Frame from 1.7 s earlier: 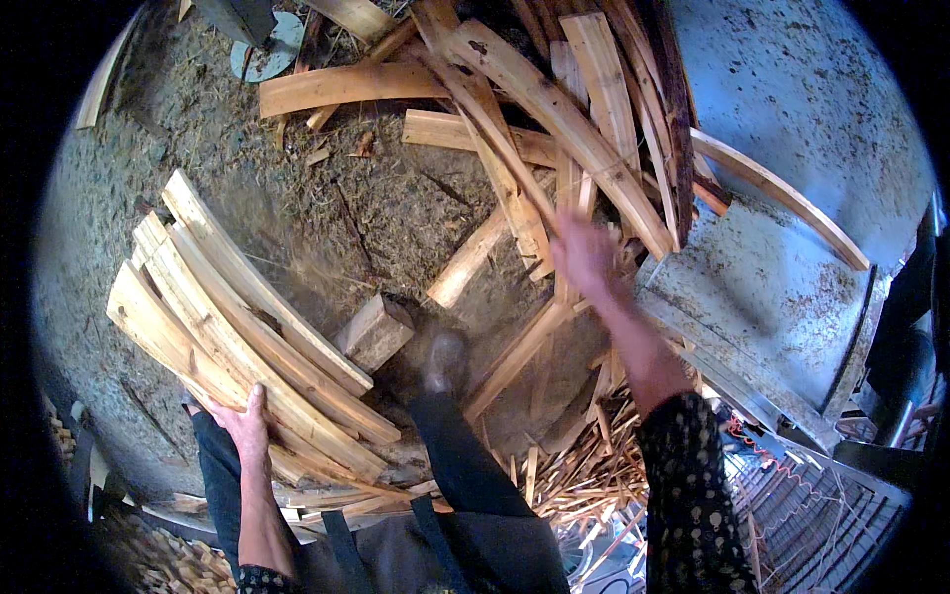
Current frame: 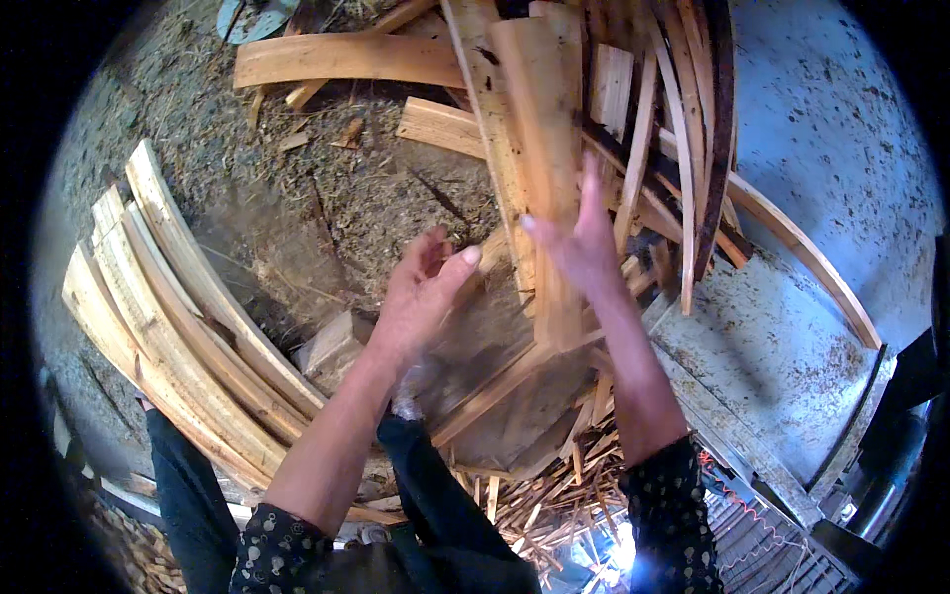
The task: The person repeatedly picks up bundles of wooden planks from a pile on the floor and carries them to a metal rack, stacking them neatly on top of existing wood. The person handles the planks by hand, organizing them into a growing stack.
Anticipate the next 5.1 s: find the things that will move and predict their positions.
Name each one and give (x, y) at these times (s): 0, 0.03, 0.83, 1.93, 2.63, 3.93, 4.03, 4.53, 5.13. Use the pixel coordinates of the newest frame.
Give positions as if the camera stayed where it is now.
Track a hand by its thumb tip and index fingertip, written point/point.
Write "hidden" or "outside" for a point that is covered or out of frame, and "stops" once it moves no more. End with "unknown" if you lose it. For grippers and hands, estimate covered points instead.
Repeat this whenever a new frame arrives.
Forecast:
bunch of wide pale planks: (543, 171) (527, 177) (490, 377) (189, 403) (185, 399) hidden hidden hidden hidden
bunch of thin pale strips: (641, 141) (641, 141) (641, 141) (641, 141) (680, 317) hidden hidden hidden hidden
bunch of bark-covered slabs: (718, 134) (718, 134) (718, 134) (717, 103) hidden (357, 290) (364, 300) (432, 374) (423, 364)
bark-edged wood strip: hidden hidden hidden hidden hidden (665, 121) (653, 121) (373, 384) (375, 353)
dark bark slab: (631, 181) (631, 181) (631, 181) (631, 181) (631, 181) (631, 181) (631, 181) (631, 181) (498, 217)
left hand: (472, 249)/(444, 233) (481, 242)/(449, 227) (524, 485)/(490, 444) (192, 423)/(163, 419) (194, 423)/(164, 418) (425, 373)/(398, 339) (426, 375)/(398, 342) (400, 435)/(433, 398) (451, 423)/(427, 381)
right hand: (534, 233)/(578, 179) (540, 241)/(586, 189) (539, 511)/(547, 462) (671, 245)/(731, 209) (570, 405)/(580, 390) (653, 185)/(686, 151) (638, 205)/(666, 171) (500, 520)/(515, 450) (573, 259)/(581, 237)

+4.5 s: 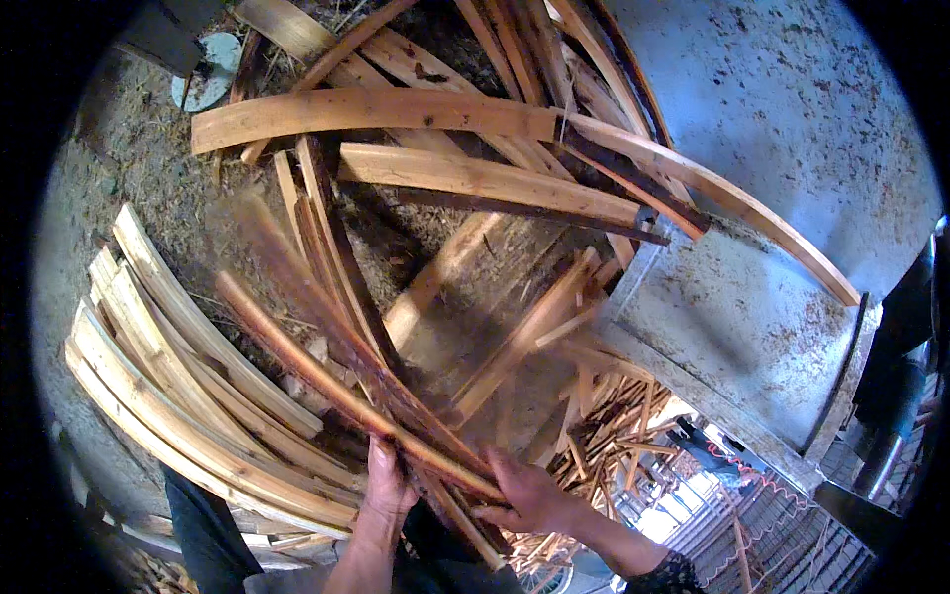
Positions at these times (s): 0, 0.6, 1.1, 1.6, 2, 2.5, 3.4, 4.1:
bunch of bark-covered slabs: (378, 379) (373, 371) (451, 426) hidden hidden hidden hidden hidden
bark-edged wood strip: (349, 398) (345, 369) hidden hidden hidden hidden hidden hidden
dark bark slab: (527, 212) (433, 230) (428, 414) hidden hidden hidden hidden hidden
short wide plank: (490, 178) (490, 178) (490, 178) (490, 178) (490, 178) (490, 178) (366, 277) (221, 255)
long orange-brown plank: (378, 108) (378, 108) (378, 108) (378, 108) (378, 108) (378, 108) (378, 108) (238, 222)
left hand: (372, 438)/(404, 405) (418, 426)/(396, 390) (469, 418)/(432, 391) (542, 587)/(539, 560) outside/(698, 589) (210, 387)/(179, 334) (212, 388)/(194, 366) (202, 410)/(172, 378)
right hand: (479, 514)/(486, 447) (522, 261)/(528, 239) (397, 406)/(415, 332) (587, 565)/(598, 543) (408, 455)/(402, 420) (523, 207)/(551, 141) (460, 345)/(460, 288) (295, 320)/(291, 253)

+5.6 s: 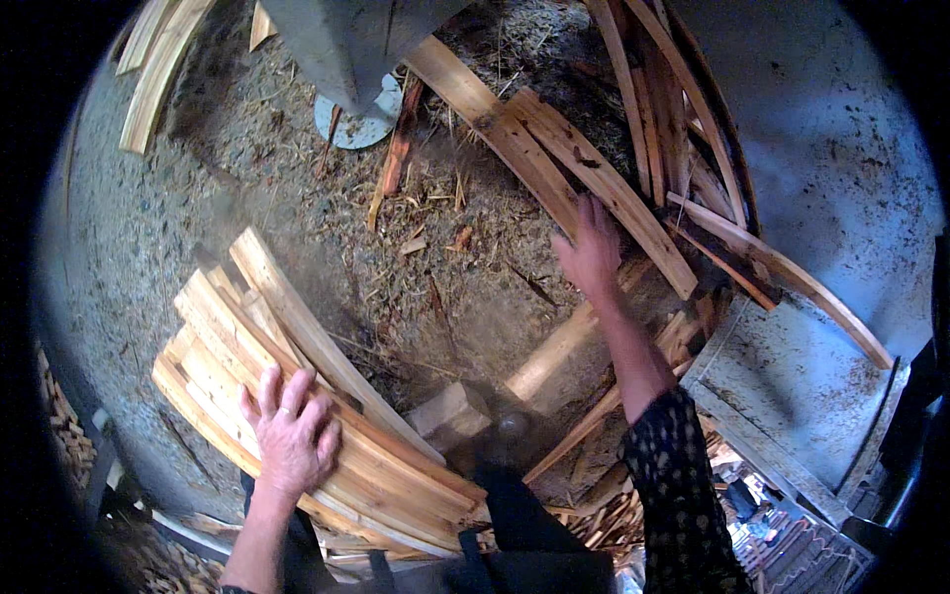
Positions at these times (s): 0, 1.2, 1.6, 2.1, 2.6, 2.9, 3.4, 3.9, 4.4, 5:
bundle of pale wooden planks: (312, 416) (312, 416) (322, 397) (331, 379) (327, 379) (319, 374) (300, 380) (243, 439) hidden hidden
pair of knotty planks: (564, 163) (459, 356) (353, 361) (341, 335) (342, 346) (308, 339) (257, 361) (116, 459) hidden hidden
left hand: (330, 424)/(325, 403) (331, 423)/(325, 394) (208, 453)/(207, 440) (259, 455)/(264, 448) (267, 443)/(288, 430) unknown
right hand: (558, 236)/(586, 196) (460, 420)/(474, 391) (426, 383)/(429, 378) (405, 323)/(385, 333) (401, 330)/(391, 337) (395, 363)/(385, 357) (373, 398)/(369, 379) (297, 504)/(322, 437) unknown

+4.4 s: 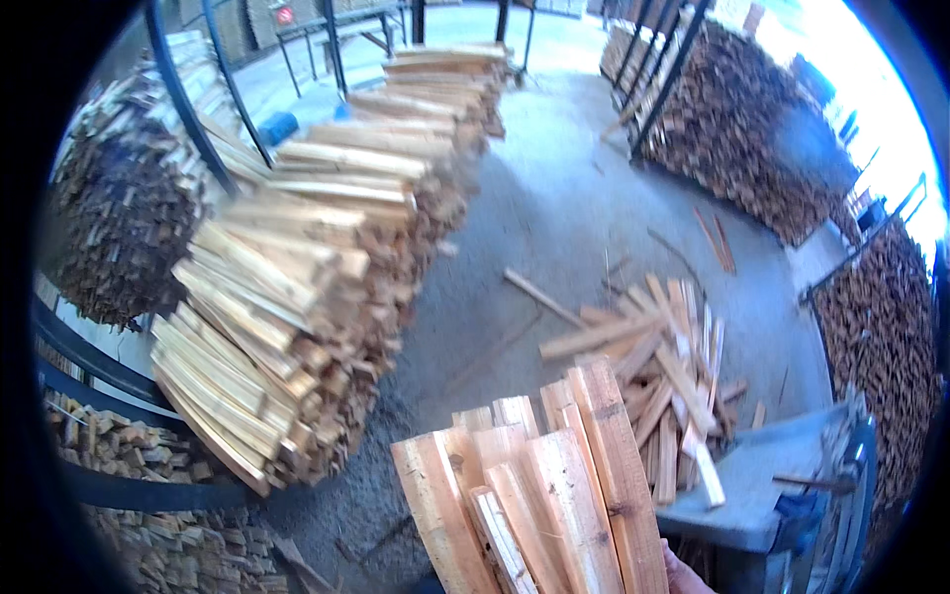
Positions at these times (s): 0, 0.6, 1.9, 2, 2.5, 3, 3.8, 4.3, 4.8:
bundle of pale wooden planks: hidden hidden (417, 83) (415, 82) (417, 94) (423, 123) (412, 102) (411, 95) (428, 122)

